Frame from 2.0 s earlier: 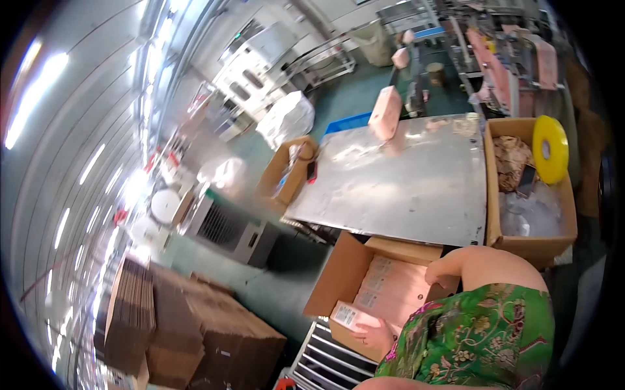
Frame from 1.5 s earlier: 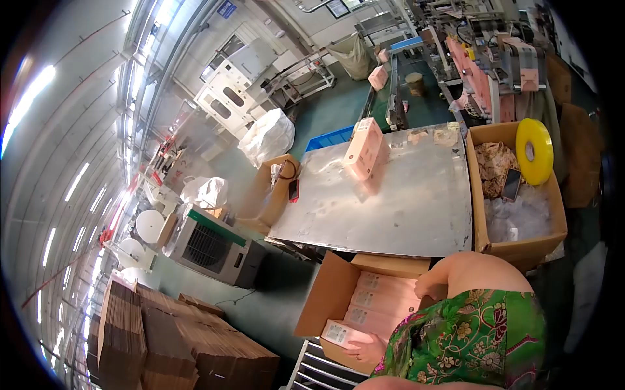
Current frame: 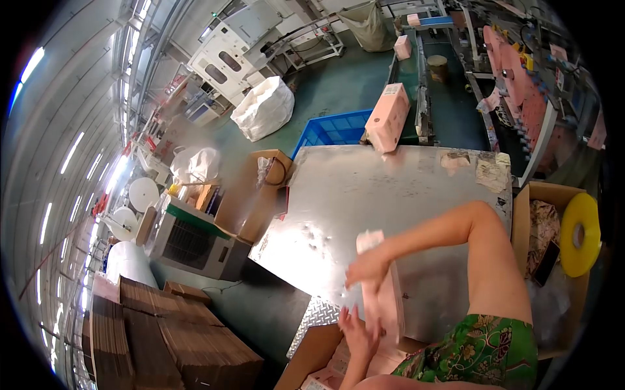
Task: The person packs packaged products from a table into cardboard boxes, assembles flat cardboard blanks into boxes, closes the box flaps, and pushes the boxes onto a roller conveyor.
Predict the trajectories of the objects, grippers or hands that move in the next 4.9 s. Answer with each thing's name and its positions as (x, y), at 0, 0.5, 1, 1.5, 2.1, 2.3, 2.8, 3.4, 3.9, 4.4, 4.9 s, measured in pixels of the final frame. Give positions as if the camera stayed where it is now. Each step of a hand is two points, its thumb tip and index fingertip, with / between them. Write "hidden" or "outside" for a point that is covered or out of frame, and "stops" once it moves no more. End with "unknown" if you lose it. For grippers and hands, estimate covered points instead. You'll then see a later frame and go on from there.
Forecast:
brown cardboard box: (337, 363) (337, 363) (337, 363) (337, 363) (337, 363) (337, 363) (337, 363) (337, 363) (337, 363) (367, 367) (352, 380)
pink tissue pack: (381, 288) (367, 315) (364, 326) (385, 326) outside outside outside (355, 381) stops
pink tissue pack: (388, 117) (371, 168) (372, 283) (400, 307) outside outside (366, 362) stops
pink tissue pack: (402, 47) (402, 47) (402, 47) (402, 47) (402, 47) (402, 47) (402, 47) (402, 47) (366, 204) (391, 310) outside
left hand: (380, 319)/(354, 305) (394, 310)/(373, 286) (394, 306)/(366, 285) (380, 309)/(379, 301) outside outside outside (370, 373)/(350, 365) (369, 372)/(350, 364) outside outside
right hand: (379, 292)/(349, 289) (367, 172)/(360, 166) (418, 278)/(396, 288) (409, 295)/(409, 278) outside/(366, 385) outside (361, 362)/(372, 353) (372, 240)/(361, 228) (371, 210)/(361, 210) (398, 299)/(389, 262) outside/(354, 369)

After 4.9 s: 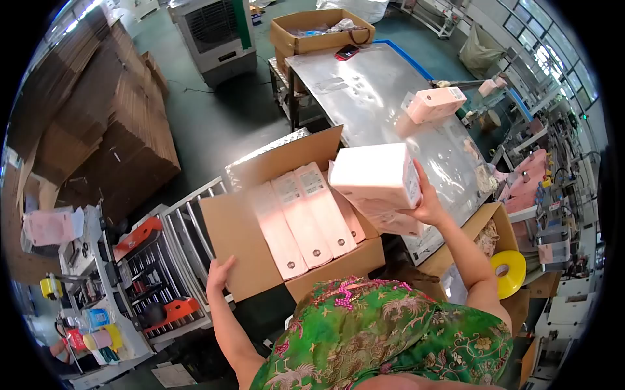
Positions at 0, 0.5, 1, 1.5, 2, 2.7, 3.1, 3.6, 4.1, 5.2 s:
brown cardboard box: (298, 219) (284, 235) (272, 248) (291, 241) (276, 247) (269, 247) (261, 246) (186, 237) (141, 262) (136, 304)
pink tissue pack: (376, 180) (332, 214) (311, 227) hidden hidden hidden hidden hidden hidden hidden
left hand: (233, 257)/(235, 255) (216, 270)/(218, 270) (204, 286)/(206, 286) (274, 278)/(262, 257) (259, 310)/(233, 310) (242, 266)/(222, 267) (227, 254)/(215, 250) (170, 240)/(157, 232) (153, 245)/(140, 237) outside
right hand: (398, 212)/(414, 158) (334, 204)/(336, 168) (322, 210)/(329, 195) (377, 226)/(372, 217) (297, 293)/(282, 272) (270, 167)/(271, 143) (301, 221)/(305, 215) (225, 214)/(227, 192) (168, 239)/(166, 218) (400, 141)/(383, 133)

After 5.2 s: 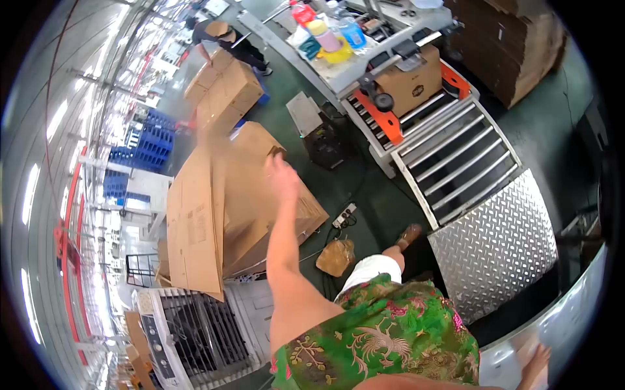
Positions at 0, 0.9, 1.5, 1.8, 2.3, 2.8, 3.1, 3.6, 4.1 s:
brown cardboard box: (193, 222) (185, 237) (173, 235) (158, 239) hidden (565, 332) (556, 282) (557, 239) (542, 222)
left hand: (289, 167)/(279, 155) (233, 258)/(208, 244) (211, 285)/(204, 269) (180, 246)/(173, 236) unknown
right hand: (532, 364)/(544, 346) (402, 210)/(391, 189) (267, 237)/(247, 226) (277, 235)/(244, 202) unknown

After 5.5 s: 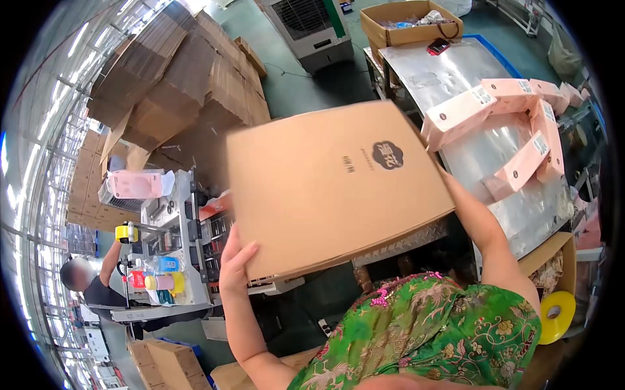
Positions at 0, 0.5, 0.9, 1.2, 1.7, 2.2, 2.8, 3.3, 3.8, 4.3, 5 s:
brown cardboard box: (337, 190) (339, 192) (374, 182) (376, 178) (373, 180) (395, 170) stops
pink tissue pack: (518, 168) (518, 168) (518, 168) (518, 168) (518, 168) (529, 157) (501, 149) (458, 148) (371, 206) (395, 184) (395, 184)
pink tissue pack: (459, 115) (459, 115) (459, 115) (459, 115) (459, 115) (459, 115) (470, 138) (396, 150) (346, 214) (377, 189) (377, 189)
pink tissue pack: (508, 95) (508, 95) (508, 95) (508, 95) (508, 95) (508, 95) (508, 95) (508, 95) (508, 95) (462, 68) (473, 139)
pink tissue pack: (547, 139) (547, 139) (547, 139) (547, 139) (547, 139) (547, 139) (547, 139) (547, 139) (547, 139) (547, 130) (510, 134)
left hand: (258, 244)/(251, 212) (290, 234)/(272, 213) (335, 210)/(326, 199) (375, 249)/(383, 220) (379, 257)/(386, 225) (408, 197)/(408, 187) (470, 114)/(462, 119) (427, 165)/(423, 152) (347, 192)/(335, 187) (446, 83)/(437, 53) (478, 132)/(470, 129)
right hand: (419, 145)/(405, 153) (399, 157)/(405, 149) (411, 171)/(424, 158) (409, 187)/(425, 164) (415, 173)/(413, 160) (507, 145)/(529, 136) (510, 139)/(508, 141) (464, 158)/(463, 124) (372, 200)/(373, 204) (539, 141)/(552, 129) (498, 142)/(496, 141)

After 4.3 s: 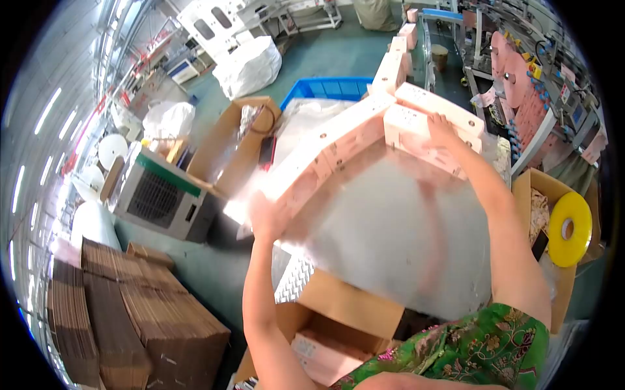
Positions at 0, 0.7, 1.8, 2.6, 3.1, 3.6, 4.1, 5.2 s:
pink tissue pack: (293, 180) (362, 253) (339, 331) (330, 319) (330, 319) (330, 319) hidden hidden
pink tissue pack: (430, 141) (396, 231) (341, 307) (341, 307) (341, 307) (341, 307) hidden hidden
pink tissue pack: (352, 127) (352, 127) (352, 127) (386, 263) (396, 291) (403, 294) (306, 347) (301, 364)
pink tissue pack: (389, 73) (389, 73) (389, 73) (373, 145) (409, 174) (445, 283) (332, 319) (319, 341)
pink tissue pack: (439, 107) (439, 107) (439, 107) (439, 107) (439, 107) (439, 107) (439, 107) (437, 168)
pink tissue pack: (398, 47) (398, 47) (398, 47) (398, 47) (398, 47) (398, 47) (398, 47) (381, 206)
left hand: (291, 215)/(259, 191) (361, 244)/(352, 237) (346, 314)/(322, 312) (391, 275)/(361, 241) (394, 326)/(382, 306) (386, 284)/(401, 279) (338, 385)/(317, 370) (401, 258)/(364, 228)
right hand: (428, 147)/(429, 116) (389, 230)/(387, 213) (324, 267)/(324, 258) (384, 156)/(353, 144) (413, 176)/(405, 177) (463, 261)/(462, 243) (370, 359)/(359, 343) (444, 179)/(452, 154)

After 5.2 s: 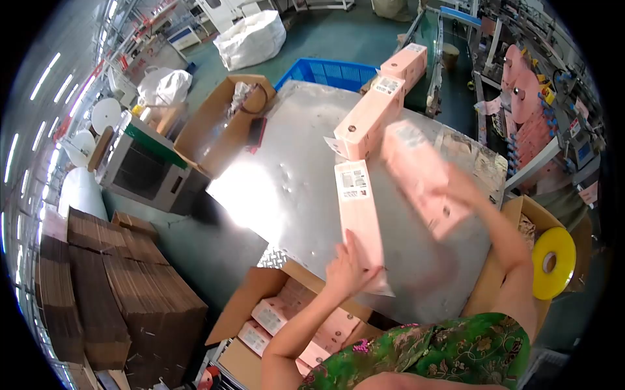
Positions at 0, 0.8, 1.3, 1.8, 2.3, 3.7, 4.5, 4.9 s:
brown cardboard box: (288, 327) (288, 327) (288, 327) (302, 321) (291, 352) (274, 357) (258, 366) (236, 389)
pink tissue pack: (427, 178) (333, 288) (323, 303) (323, 304) (307, 327) hidden hidden hidden
pink tissue pack: (359, 219) (296, 332) (296, 336) (301, 339) (301, 339) hidden hidden hidden
left hand: (375, 268)/(341, 232) (329, 356)/(317, 343) (291, 329)/(266, 325) (254, 381)/(248, 382) outside (268, 385)/(253, 388) (224, 389)/(212, 387) outside/(208, 389)
right hand: (432, 193)/(445, 167) (354, 330)/(347, 320) (311, 322)/(319, 308) (315, 345)/(302, 329) (347, 314)/(357, 307) (208, 355)/(196, 342) (249, 363)/(239, 350) (225, 386)/(215, 376)

